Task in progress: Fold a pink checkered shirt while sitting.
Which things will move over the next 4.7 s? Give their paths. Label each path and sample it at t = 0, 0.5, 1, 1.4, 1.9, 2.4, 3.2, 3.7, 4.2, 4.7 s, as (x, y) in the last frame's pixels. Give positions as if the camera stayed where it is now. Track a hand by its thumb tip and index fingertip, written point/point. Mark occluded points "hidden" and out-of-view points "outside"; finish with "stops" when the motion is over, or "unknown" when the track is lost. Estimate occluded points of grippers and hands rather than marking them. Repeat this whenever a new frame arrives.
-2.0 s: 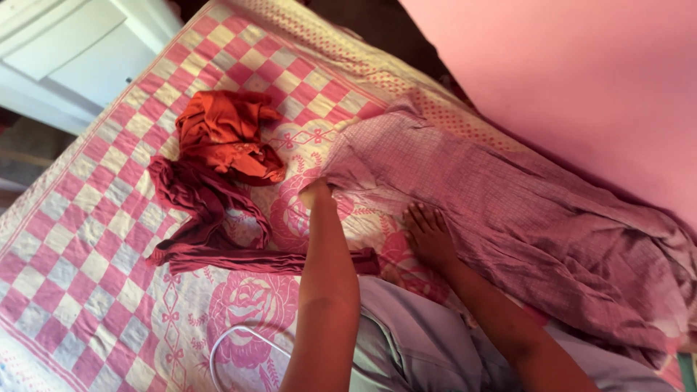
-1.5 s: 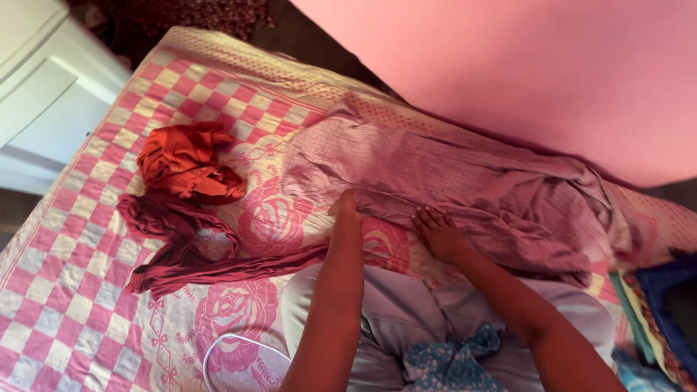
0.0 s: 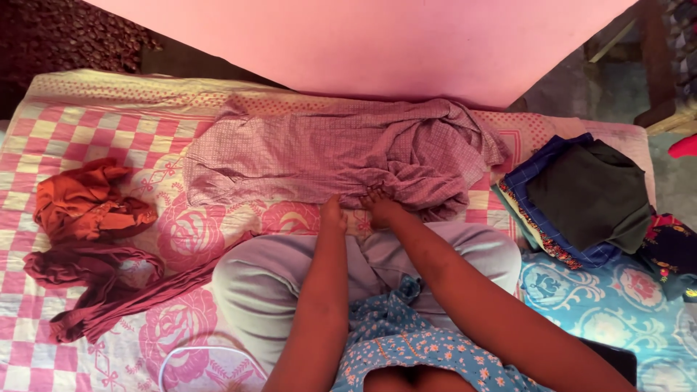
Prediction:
pink checkered shirt: (343, 152) (340, 145) (347, 137) (351, 143) (343, 146) (341, 155) (351, 150) (352, 160) (354, 160) (362, 162)
left hand: (338, 193)/(336, 194) (344, 189)/(338, 184) (325, 180)/(323, 178) (322, 187)/(320, 186) (379, 202)/(362, 176) (397, 178)/(395, 168) (387, 216)/(385, 190) (380, 203)/(379, 182) (377, 198)/(374, 184) (323, 206)/(320, 215)
right hand: (369, 224)/(359, 196) (363, 215)/(368, 190) (376, 197)/(377, 167) (411, 163)/(415, 159) (420, 191)/(446, 171) (413, 201)/(423, 169) (473, 188)/(472, 190) (445, 199)/(451, 176) (459, 184)/(460, 179) (402, 221)/(395, 199)

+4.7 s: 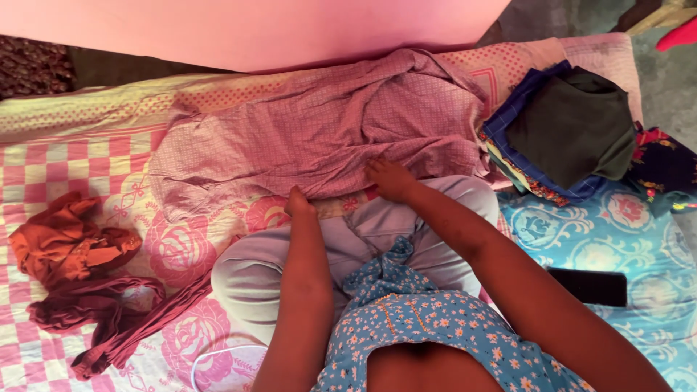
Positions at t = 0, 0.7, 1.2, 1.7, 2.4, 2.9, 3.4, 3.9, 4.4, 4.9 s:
pink checkered shirt: (325, 133) (332, 138) (335, 138) (316, 131) (310, 135) (314, 142) (312, 131) (313, 141) (319, 151) (321, 158)
left hand: (296, 186)/(295, 195) (284, 184)/(287, 179) (231, 193)/(245, 193) (185, 188)/(195, 209) (201, 172)/(171, 207) (277, 139)/(256, 121) (265, 110)/(250, 91) (240, 120)/(235, 113) (318, 148)/(309, 132) (374, 159)/(376, 153)
right hand: (377, 188)/(366, 167) (360, 183)/(351, 159) (328, 206)/(307, 193) (310, 186)/(295, 172) (287, 190)/(281, 177) (298, 129)/(290, 110) (313, 87)/(305, 51) (371, 67)/(368, 62) (396, 119)/(391, 108) (423, 138)/(422, 133)

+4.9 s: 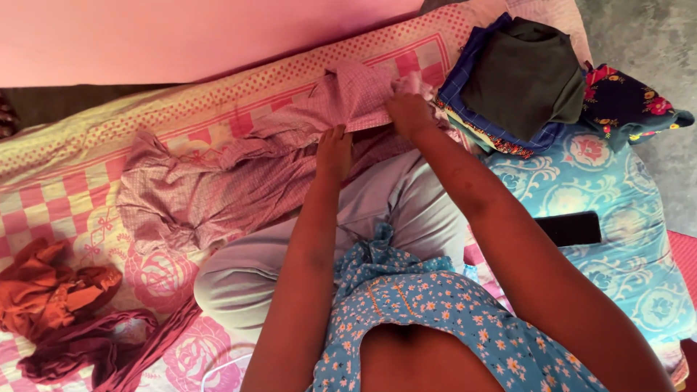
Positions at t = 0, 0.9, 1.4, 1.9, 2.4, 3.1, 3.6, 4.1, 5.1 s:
pink checkered shirt: (294, 155) (287, 168) (295, 170) (286, 164) (290, 160) (297, 164) (305, 147) (316, 157) (330, 165)
left hand: (348, 145)/(348, 139) (334, 129)/(325, 118) (330, 132)/(314, 112) (327, 111)/(318, 94) (338, 121)/(332, 112) (356, 138)/(344, 132) (399, 132)/(392, 98) (381, 152)/(377, 132) (268, 192)/(261, 173)
right hand: (392, 115)/(390, 110) (360, 105)/(365, 99) (345, 93)/(350, 96) (395, 58)/(396, 54) (354, 148)/(350, 148) (343, 108)/(346, 101) (405, 95)/(405, 95) (429, 121)/(438, 120) (311, 179)/(297, 163)

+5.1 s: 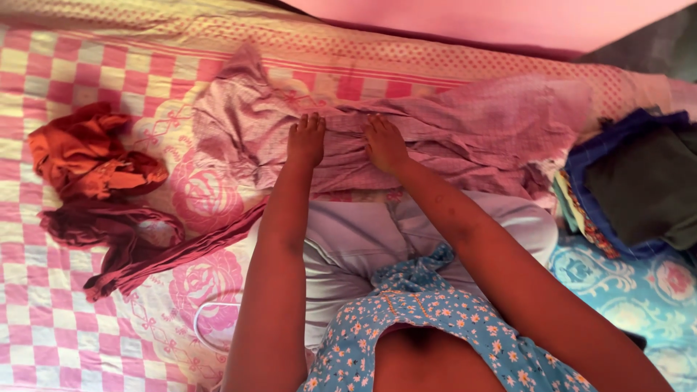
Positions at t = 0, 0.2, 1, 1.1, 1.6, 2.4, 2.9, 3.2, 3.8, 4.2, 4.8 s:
pink checkered shirt: (392, 142) (391, 148) (395, 144) (398, 141) (404, 129) (406, 113) (412, 116) (412, 105) (400, 95) (401, 114) (383, 115)
left hand: (319, 137)/(322, 116) (309, 142)/(304, 117) (284, 99)/(254, 83) (280, 99)/(247, 80) (238, 88)/(230, 88) (239, 79)/(203, 67) (213, 74)/(209, 79) (267, 63)/(237, 48) (372, 82)/(354, 52) (357, 99)/(325, 83) (360, 134)/(357, 120)
right hand: (369, 146)/(365, 124) (345, 155)/(332, 121) (314, 148)/(307, 129) (315, 139)/(308, 122) (330, 107)/(322, 98) (305, 96)/(299, 81) (323, 77)/(322, 70) (334, 75)/(329, 54) (401, 69)/(403, 51) (414, 79)/(416, 69) (394, 129)/(396, 110)

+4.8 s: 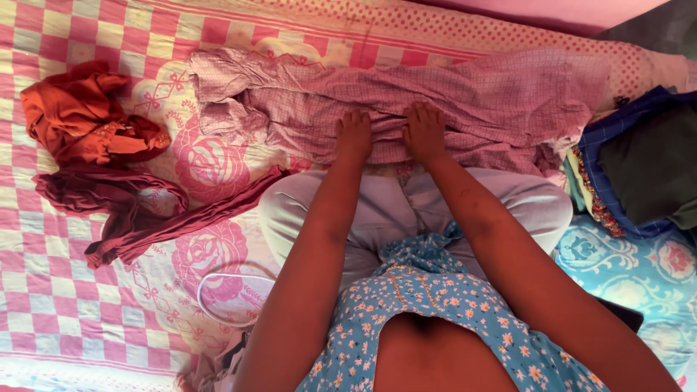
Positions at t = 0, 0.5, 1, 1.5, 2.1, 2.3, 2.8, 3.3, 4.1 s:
pink checkered shirt: (392, 111) (379, 113) (373, 118) (367, 114) (368, 120) (367, 118) (365, 117) (357, 115) (349, 112)
left hand: (365, 130)/(363, 115) (362, 143)/(362, 131) (364, 161)/(363, 157) (361, 174)/(359, 163) (365, 159)/(365, 136) (367, 154)/(364, 138) (372, 144)/(371, 140) (406, 142)/(407, 128) (414, 143)/(413, 136)
right hand: (403, 129)/(406, 108) (408, 133)/(411, 127) (397, 164)/(397, 153) (389, 165)/(399, 163) (400, 149)/(388, 129) (394, 152)/(380, 131) (384, 155)/(390, 144) (407, 143)/(411, 136) (421, 136)/(421, 140)

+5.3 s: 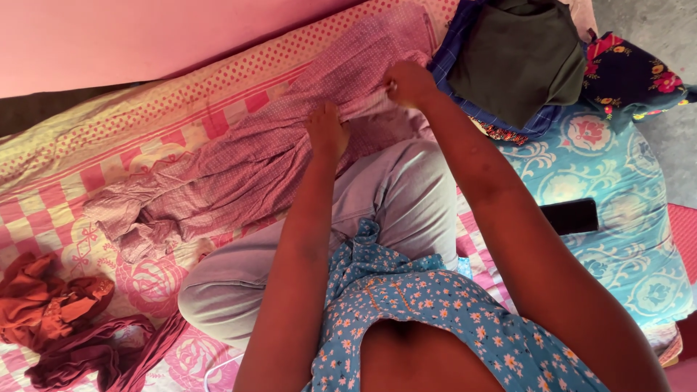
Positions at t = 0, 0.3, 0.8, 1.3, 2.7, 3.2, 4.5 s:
pink checkered shirt: (283, 147) (283, 145) (287, 142) (287, 145) (298, 150) (270, 154) (265, 147)
left hand: (343, 122)/(335, 113) (328, 134)/(324, 119) (363, 114)/(346, 88) (357, 89)/(352, 81) (308, 174)/(303, 169) (320, 156)/(319, 149) (324, 171)/(333, 159)
right hand: (390, 98)/(387, 89) (392, 76)/(392, 67) (375, 84)/(387, 80) (414, 64)/(416, 57) (352, 122)/(346, 111) (361, 109)/(362, 106) (414, 116)/(421, 107)

